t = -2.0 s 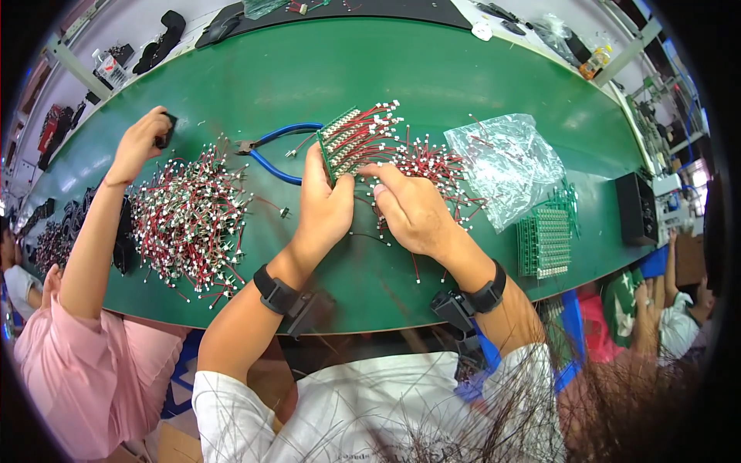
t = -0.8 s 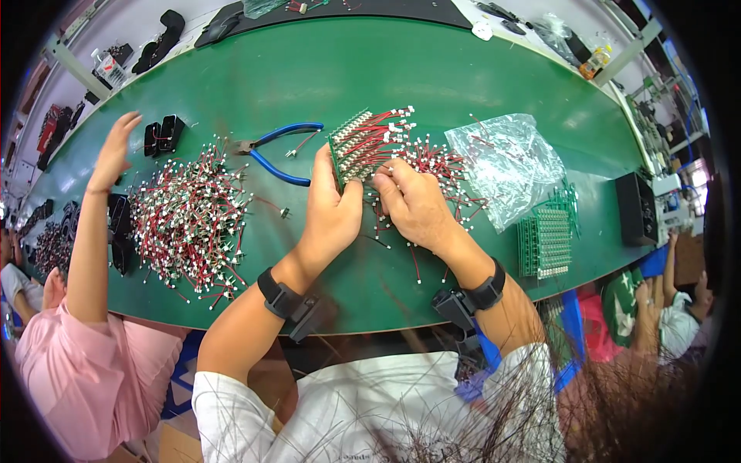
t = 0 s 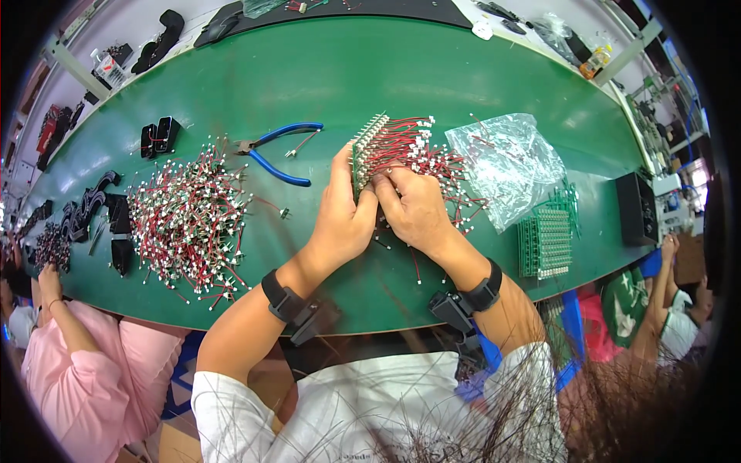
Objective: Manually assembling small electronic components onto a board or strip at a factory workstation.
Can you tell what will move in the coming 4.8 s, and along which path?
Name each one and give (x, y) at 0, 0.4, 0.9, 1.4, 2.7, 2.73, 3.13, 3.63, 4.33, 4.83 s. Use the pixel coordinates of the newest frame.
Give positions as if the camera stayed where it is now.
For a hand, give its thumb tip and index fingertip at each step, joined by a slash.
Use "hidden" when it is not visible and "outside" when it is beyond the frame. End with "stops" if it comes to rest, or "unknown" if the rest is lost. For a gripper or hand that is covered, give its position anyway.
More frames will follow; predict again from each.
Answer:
green circuit board with red wires: (369, 152) (370, 152) (372, 153) (373, 153) (376, 154) (376, 154) (380, 154) (378, 155) (332, 135) (346, 133)
left hand: (367, 184)/(360, 137) (367, 185)/(362, 138) (365, 187)/(363, 139) (364, 187)/(364, 138) (367, 187)/(367, 140) (368, 187)/(368, 140) (368, 188)/(373, 141) (365, 189)/(371, 140) (335, 160)/(333, 134) (343, 156)/(340, 127)
right hand: (379, 178)/(377, 178) (380, 179)/(384, 183) (380, 180)/(385, 185) (380, 180)/(384, 184) (383, 184)/(384, 182) (383, 183)/(384, 182) (382, 183)/(383, 184) (382, 182)/(383, 184) (401, 163)/(390, 154) (387, 188)/(374, 150)

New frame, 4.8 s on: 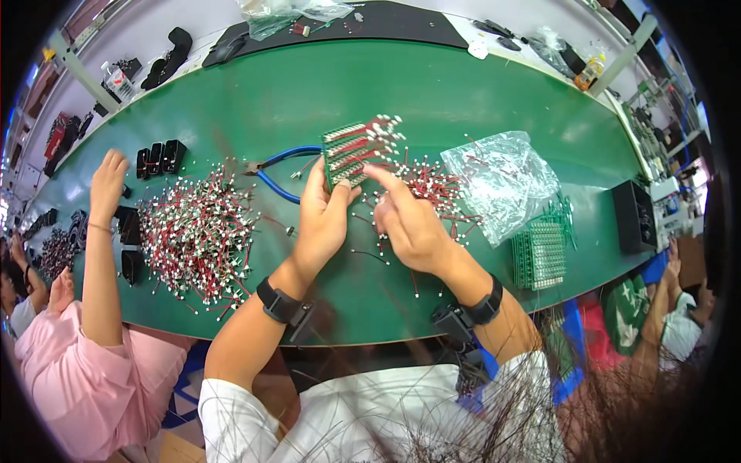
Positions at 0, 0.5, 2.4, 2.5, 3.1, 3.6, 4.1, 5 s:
green circuit board with red wires: (347, 156) (368, 165) (385, 170) (384, 170) (370, 161) (351, 152) (353, 150) (371, 160)
left hand: (345, 179)/(342, 150) (361, 188)/(359, 168) (371, 198)/(376, 179) (371, 198)/(376, 179) (356, 182)/(360, 167) (334, 173)/(338, 158) (334, 173)/(338, 157) (354, 187)/(359, 165)
right hand: (385, 208)/(373, 172) (377, 197)/(381, 193) (386, 195)/(388, 196) (387, 195)/(388, 195) (393, 188)/(391, 180) (402, 185)/(386, 171) (400, 183)/(386, 159) (380, 202)/(378, 204)

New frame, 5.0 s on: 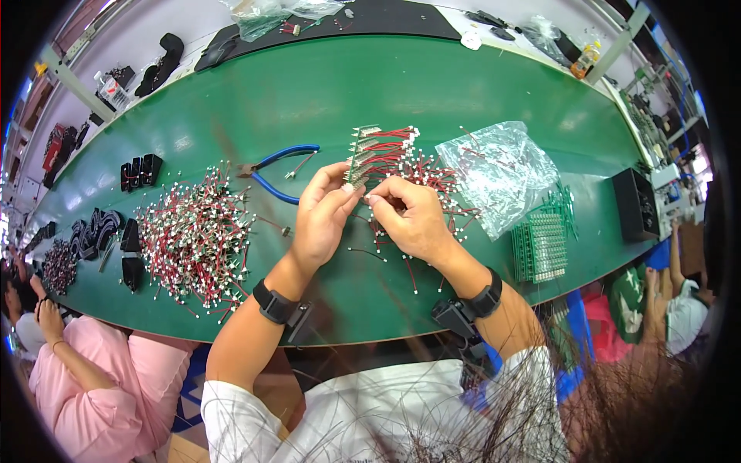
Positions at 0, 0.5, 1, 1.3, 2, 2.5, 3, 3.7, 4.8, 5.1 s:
green circuit board with red wires: (364, 156) (378, 163) (379, 163) (380, 164) (381, 167) (358, 153) (361, 154) (374, 162) stops
left hand: (348, 185)/(352, 162) (362, 197)/(367, 170) (364, 199)/(372, 170) (366, 199)/(372, 172) (368, 200)/(369, 179) (343, 177)/(345, 158) (346, 181)/(347, 160) (362, 194)/(362, 169) (369, 200)/(368, 175) (366, 202)/(367, 178)
right hand: (374, 198)/(373, 201) (380, 191)/(381, 194) (381, 192)/(383, 194) (382, 190)/(384, 194) (378, 191)/(382, 190) (397, 182)/(386, 176) (394, 181)/(389, 176) (377, 188)/(376, 192) (379, 191)/(382, 196) (377, 192)/(383, 196)

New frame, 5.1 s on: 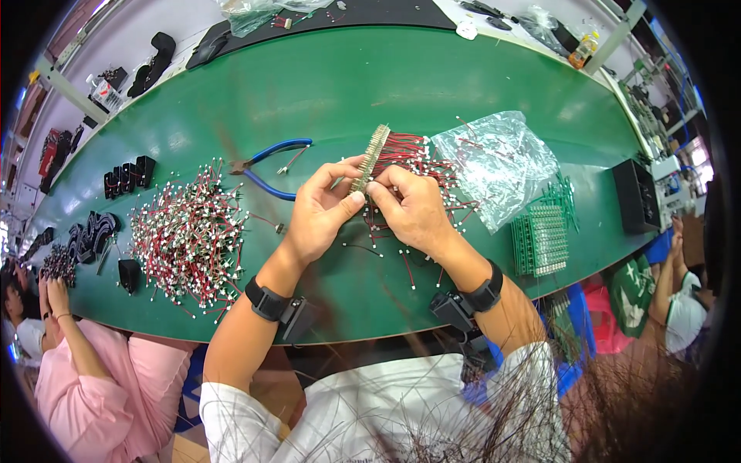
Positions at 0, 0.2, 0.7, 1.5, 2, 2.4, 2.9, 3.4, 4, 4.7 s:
green circuit board with red wires: (373, 157) (373, 156) (345, 147) (348, 153) (334, 162) (318, 157) (323, 160) (318, 160) (322, 162) (332, 166)
left hand: (362, 196)/(362, 171) (364, 195)/(364, 171) (321, 165)/(325, 152) (325, 174)/(333, 151) (349, 189)/(353, 157) (344, 181)/(348, 160) (347, 183)/(353, 163) (345, 182)/(350, 166) (348, 183)/(354, 166) (362, 186)/(365, 165)
right hand: (373, 186)/(379, 189) (373, 183)/(378, 186) (400, 159)/(394, 163) (379, 179)/(380, 171) (374, 184)/(373, 177) (384, 178)/(387, 168) (380, 185)/(381, 173) (378, 187)/(378, 173) (381, 177)/(388, 172) (383, 178)/(389, 170)

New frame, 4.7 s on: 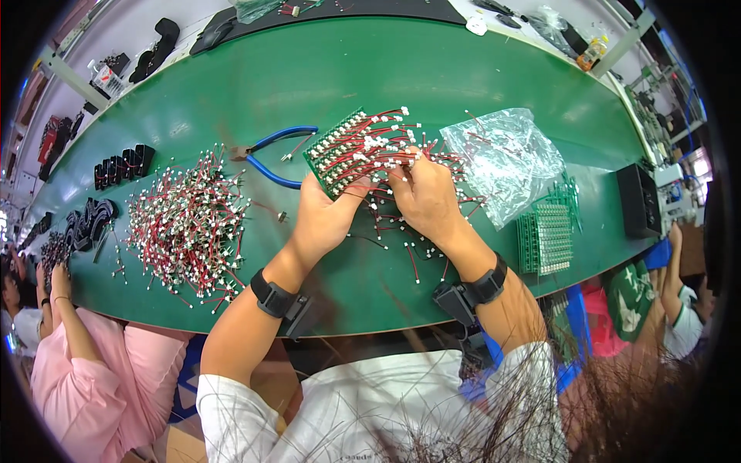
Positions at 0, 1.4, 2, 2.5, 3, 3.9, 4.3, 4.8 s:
green circuit board with red wires: (339, 154) (347, 157) (316, 144) (305, 142) (323, 148) (343, 156) (348, 159) (348, 160)
left hand: (370, 176)/(373, 154) (372, 181)/(371, 158) (344, 166)/(341, 145) (334, 160)/(327, 141) (347, 171)/(346, 149) (365, 180)/(357, 152) (371, 186)/(365, 156) (372, 187)/(367, 159)
right hand: (390, 169)/(397, 161) (388, 178)/(392, 165) (401, 161)/(397, 146) (391, 174)/(377, 161) (381, 180)/(376, 171) (384, 179)/(390, 175) (389, 178)/(393, 170) (388, 179)/(394, 169)

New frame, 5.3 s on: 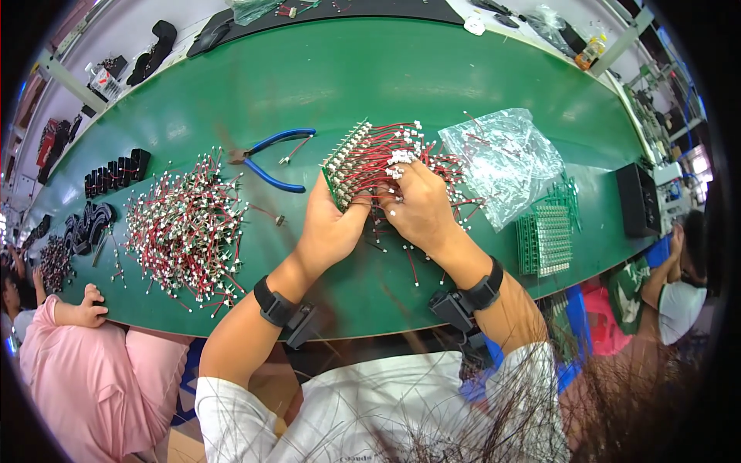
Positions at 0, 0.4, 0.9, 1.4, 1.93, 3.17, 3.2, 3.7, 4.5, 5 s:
green circuit board with red wires: (350, 166) (344, 162) (344, 162) (346, 163) (330, 156) (308, 146) stops
small bunch of red wires with white connectors: hidden hidden hidden hidden hidden (418, 173) (419, 173) (425, 143) (452, 137) (438, 148)
left hand: (368, 191)/(366, 162) (365, 188)/(360, 159) (368, 189)/(364, 162) (365, 190)/(362, 163) (355, 182)/(353, 160) (332, 168)/(329, 149) stops
right hand: (386, 188)/(386, 172) (382, 185)/(385, 170) (382, 186)/(386, 169) (385, 183)/(389, 172) (381, 176)/(390, 167) (402, 186)/(405, 178) (403, 184)/(406, 177) (420, 143)/(417, 141) (448, 129)/(432, 124) (421, 147)/(410, 141)

